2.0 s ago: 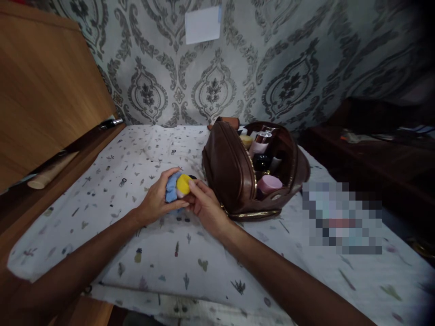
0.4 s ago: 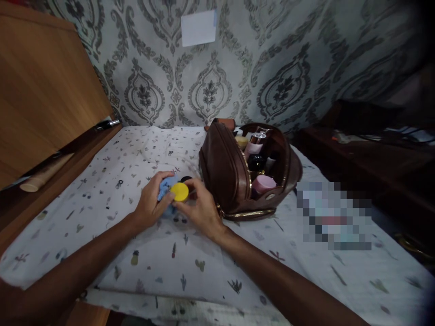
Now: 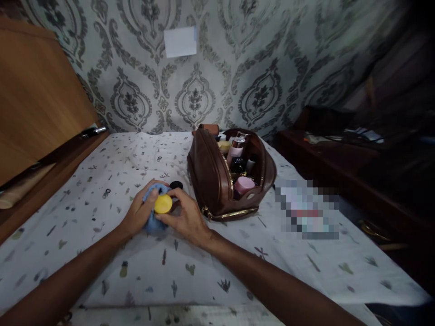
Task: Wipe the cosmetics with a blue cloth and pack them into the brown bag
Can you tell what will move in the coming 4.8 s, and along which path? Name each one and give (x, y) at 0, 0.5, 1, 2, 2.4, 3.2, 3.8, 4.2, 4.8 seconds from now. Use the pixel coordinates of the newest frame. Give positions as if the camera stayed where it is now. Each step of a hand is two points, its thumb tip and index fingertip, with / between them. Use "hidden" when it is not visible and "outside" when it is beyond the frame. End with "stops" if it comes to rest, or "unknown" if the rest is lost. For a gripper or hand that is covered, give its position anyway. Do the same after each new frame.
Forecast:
blue cloth: (154, 208) (160, 222) (218, 178) (218, 179) (219, 179) (219, 179) (218, 178) (221, 177) (176, 175)
jar with yellow lid: (163, 205) (168, 201) (264, 143) (227, 166) (224, 166) (231, 167) (245, 175) stops
left hand: (159, 186)/(166, 190) (164, 171)/(166, 193) (223, 175)/(235, 169) (211, 191)/(242, 184) (210, 189)/(241, 184) (215, 188)/(241, 183) (212, 189)/(241, 182) (215, 188)/(244, 179) (183, 166)/(188, 153)
right hand: (154, 214)/(163, 199) (168, 212)/(167, 188) (265, 142)/(270, 134) (229, 170)/(230, 165) (227, 170)/(227, 163) (231, 170)/(228, 163) (253, 179)/(247, 176) (251, 175)/(250, 175) (245, 175)/(236, 166)

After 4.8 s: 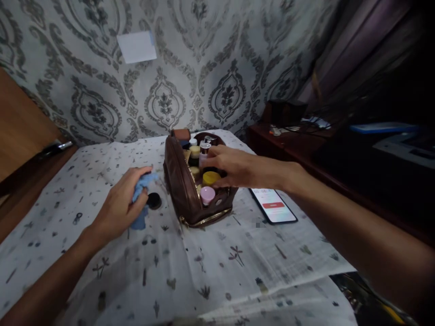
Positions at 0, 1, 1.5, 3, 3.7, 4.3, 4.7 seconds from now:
blue cloth: (141, 196) (129, 214) (137, 218) (127, 223) (121, 228) (127, 229) (130, 224)
jar with black lid: (154, 201) (139, 203) hidden (138, 219) (135, 226) (138, 225) (140, 216)
left hand: (147, 185)/(152, 169) (138, 200)/(140, 196) (140, 214)/(152, 206) (122, 201)/(138, 205) (119, 198)/(129, 205) (132, 206)/(140, 208) (130, 210)/(140, 200)
right hand: (210, 183)/(202, 174) (133, 214)/(136, 198) (138, 217)/(142, 214) (129, 228)/(138, 212) (129, 226)/(130, 225) (129, 224)/(132, 223) (137, 215)/(141, 213)

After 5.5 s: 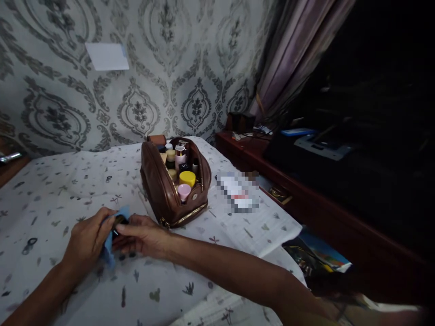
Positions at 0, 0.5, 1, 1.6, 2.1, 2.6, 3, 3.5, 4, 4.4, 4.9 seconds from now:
blue cloth: (112, 237) (109, 238) (100, 244) (96, 252) (112, 255) (120, 247) (121, 250) (123, 251) stops
jar with black lid: (120, 225) (120, 223) (116, 236) (112, 236) (127, 210) (174, 155) (170, 158) (171, 161) (173, 164) (173, 164) hidden
left hand: (114, 217)/(116, 223) (113, 216)/(110, 225) (112, 208)/(110, 220) (119, 205)/(117, 217) (118, 214)/(122, 219) (128, 210)/(131, 227) (128, 211)/(132, 229) (132, 213)/(135, 232) stops
right hand: (118, 228)/(117, 230) (117, 231)/(126, 224) (101, 257)/(113, 226) (106, 254)/(106, 227) (118, 225)/(122, 195) (171, 161)/(171, 143) (172, 164)/(170, 157) (170, 161)/(167, 164) (183, 176)/(180, 166) (186, 177)/(183, 175) (181, 174)/(174, 174)

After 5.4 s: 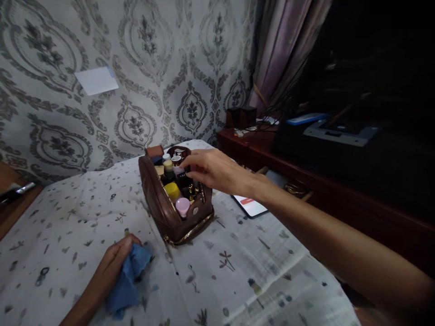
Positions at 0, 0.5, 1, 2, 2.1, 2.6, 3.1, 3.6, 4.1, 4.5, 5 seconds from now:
blue cloth: (129, 279) (130, 273) (134, 264) (135, 266) (135, 266) (135, 266) (135, 265) (134, 268) (133, 270) stops
jar with yellow lid: (172, 191) (172, 191) (175, 184) (176, 183) (177, 181) (180, 174) (176, 187) (177, 187) hidden hidden hidden
right hand: (188, 172)/(180, 171) (178, 187)/(174, 196) (178, 189)/(170, 186) (178, 185)/(175, 184) (179, 184)/(177, 182) (180, 178)/(175, 172) (181, 186)/(181, 190) (178, 194)/(176, 191) (162, 201)/(163, 195) (167, 197)/(163, 199) (166, 194)/(171, 197)

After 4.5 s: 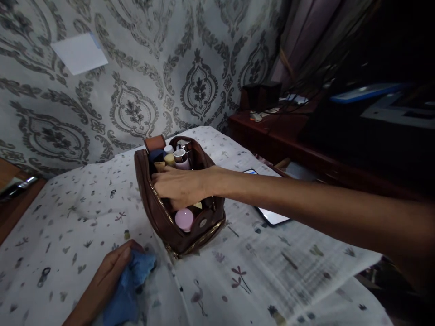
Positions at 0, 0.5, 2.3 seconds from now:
blue cloth: (129, 286) (130, 288) (72, 265)
left hand: (133, 246)/(139, 260) (133, 247)/(141, 259) (132, 185)/(135, 165)
right hand: (167, 202)/(163, 205) (165, 199)/(173, 202) (191, 140)/(172, 146)

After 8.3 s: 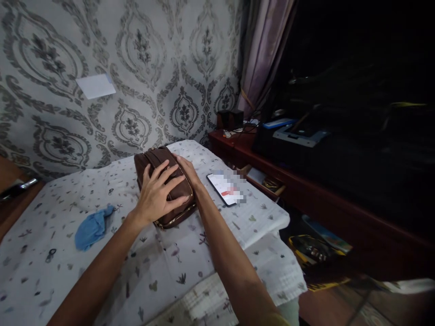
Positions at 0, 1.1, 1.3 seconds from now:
right hand: (174, 155)/(168, 154) (170, 165)/(166, 157) (170, 163)/(166, 159)

